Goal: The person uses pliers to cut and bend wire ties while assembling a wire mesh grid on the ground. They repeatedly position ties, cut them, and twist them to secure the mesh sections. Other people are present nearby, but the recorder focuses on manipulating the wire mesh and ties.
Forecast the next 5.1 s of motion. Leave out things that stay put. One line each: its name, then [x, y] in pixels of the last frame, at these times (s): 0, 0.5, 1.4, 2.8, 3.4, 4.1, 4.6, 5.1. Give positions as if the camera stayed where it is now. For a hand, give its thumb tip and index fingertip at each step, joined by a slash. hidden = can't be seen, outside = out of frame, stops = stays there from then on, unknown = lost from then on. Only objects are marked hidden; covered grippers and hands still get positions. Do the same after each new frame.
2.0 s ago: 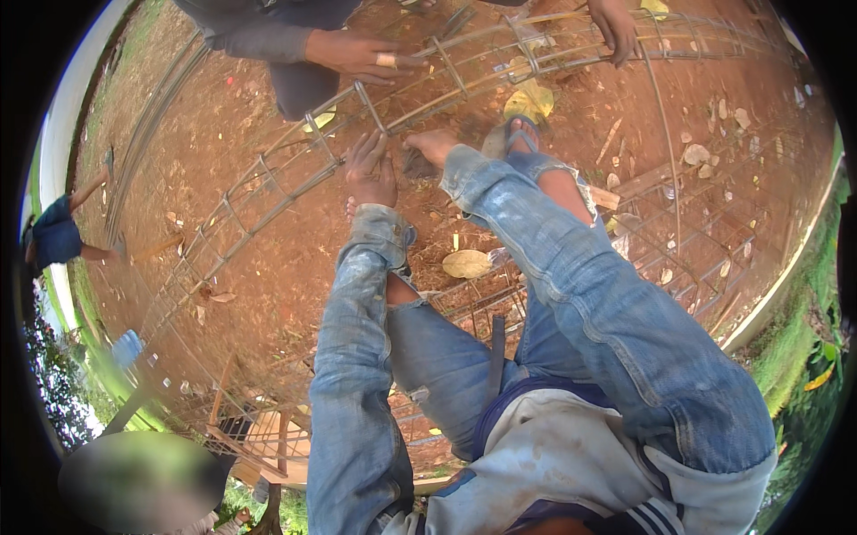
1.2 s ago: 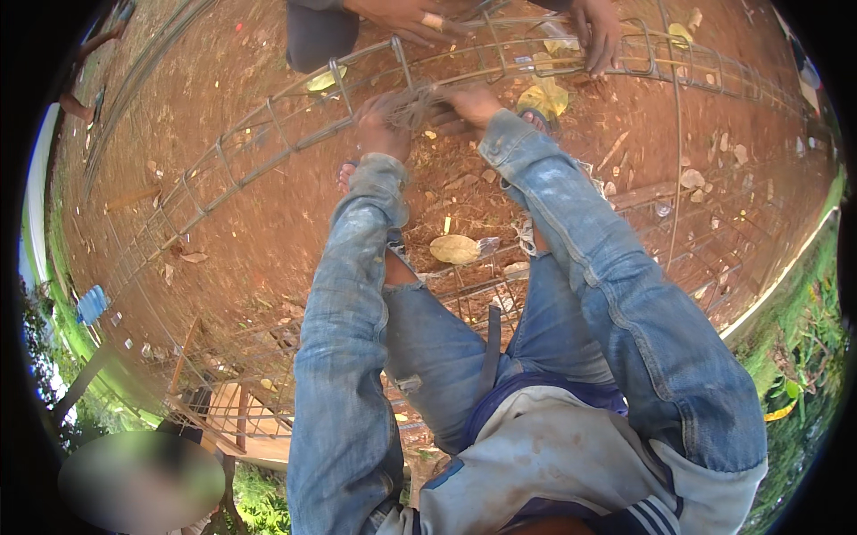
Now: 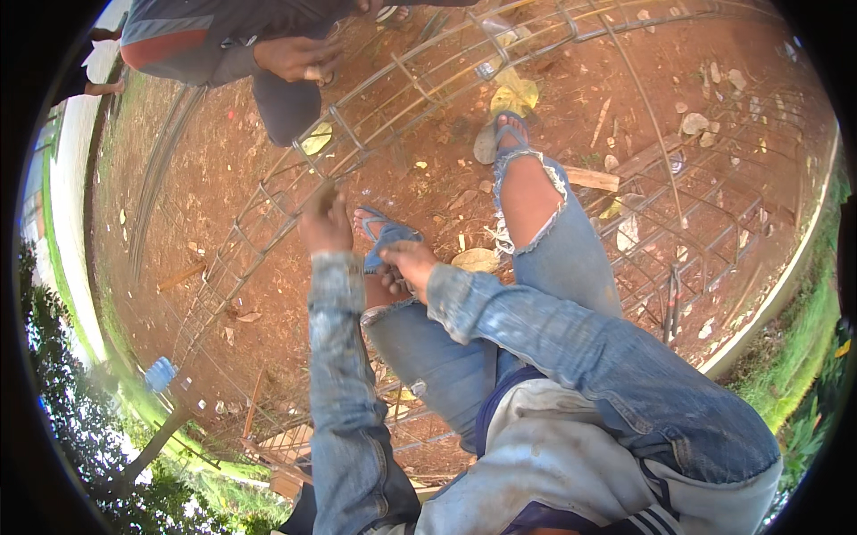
long pliers with dark and orange handles: [680, 279] [680, 279] [677, 207] [385, 198] [375, 188] [364, 200] [403, 177] [431, 129]
left hand: [342, 198]/[332, 184] [438, 274]/[439, 267] [466, 224]/[465, 211] [403, 164]/[422, 151] [395, 161]/[416, 143] [389, 166]/[418, 155] [450, 148]/[460, 158] [457, 151]/[467, 152]
right hand: [382, 255]/[377, 252] [703, 235]/[711, 232] [652, 222]/[658, 197] [423, 193]/[427, 185] [401, 176]/[419, 167] [426, 176]/[420, 197] [462, 210]/[466, 182] [492, 129]/[485, 109]

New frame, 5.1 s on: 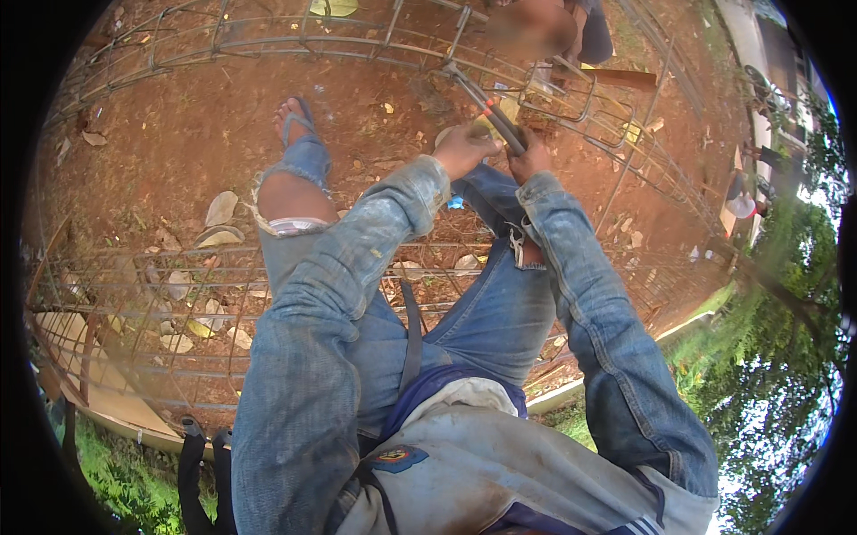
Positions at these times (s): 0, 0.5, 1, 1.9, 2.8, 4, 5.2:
long pliers with dark and orange handles: [487, 106] [475, 117] [447, 127] [497, 90] [458, 126] [449, 110] [445, 136]
left hand: [500, 142]/[494, 147] [431, 152]/[429, 150] [464, 126]/[464, 134] [443, 141]/[440, 138] [491, 127]/[484, 136] [487, 120]/[472, 132] [480, 114]/[472, 136]
right hand: [510, 146]/[518, 129] [490, 171]/[494, 154] [432, 191]/[425, 191] [522, 122]/[527, 101] [448, 179]/[450, 192] [422, 183]/[449, 168] [448, 182]/[417, 181]

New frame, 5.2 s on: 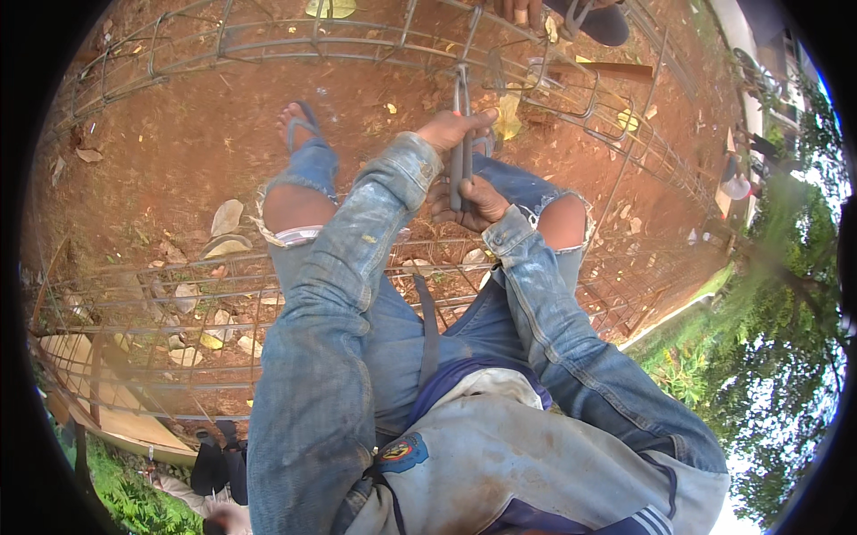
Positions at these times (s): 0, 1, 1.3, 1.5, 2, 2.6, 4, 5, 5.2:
long pliers with dark and orange handles: [461, 134] [471, 131] [460, 125] [461, 128] [474, 129] [569, 356] [617, 358] stops
thin wire tie: hidden hidden hidden hidden hidden hidden [541, 321] [613, 322] [610, 316]
left hand: [493, 112]/[484, 134] [490, 111]/[484, 129] [486, 130]/[458, 134] [491, 107]/[476, 122] [475, 105]/[454, 115] [493, 221]/[510, 199] [550, 301]/[552, 303] [530, 370]/[524, 350] [536, 379]/[520, 359]
right hand: [468, 179]/[435, 179] [494, 166]/[448, 174] [444, 168]/[430, 167] [454, 165]/[432, 168] [462, 179]/[453, 168] [525, 358]/[494, 333] [576, 316]/[575, 303] [642, 316]/[631, 309] [640, 305]/[622, 296]

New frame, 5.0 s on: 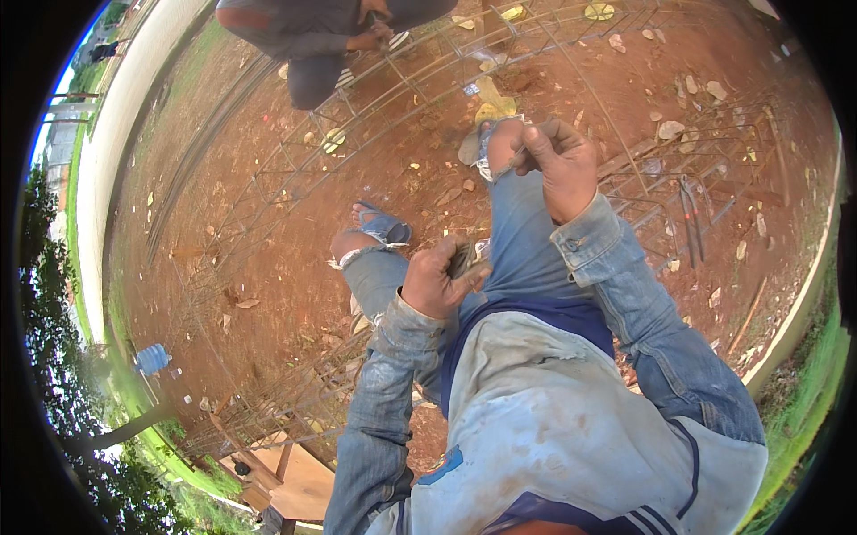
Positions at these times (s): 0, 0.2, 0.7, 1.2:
thin wire tie: [501, 166] [497, 165] [442, 215] [413, 230]
left hand: [490, 271]/[469, 254] [480, 274]/[457, 262] [440, 262]/[440, 228] [403, 234]/[399, 228]
right hand: [530, 131]/[524, 139] [508, 127]/[500, 139] [452, 189]/[437, 199] [419, 229]/[420, 237]

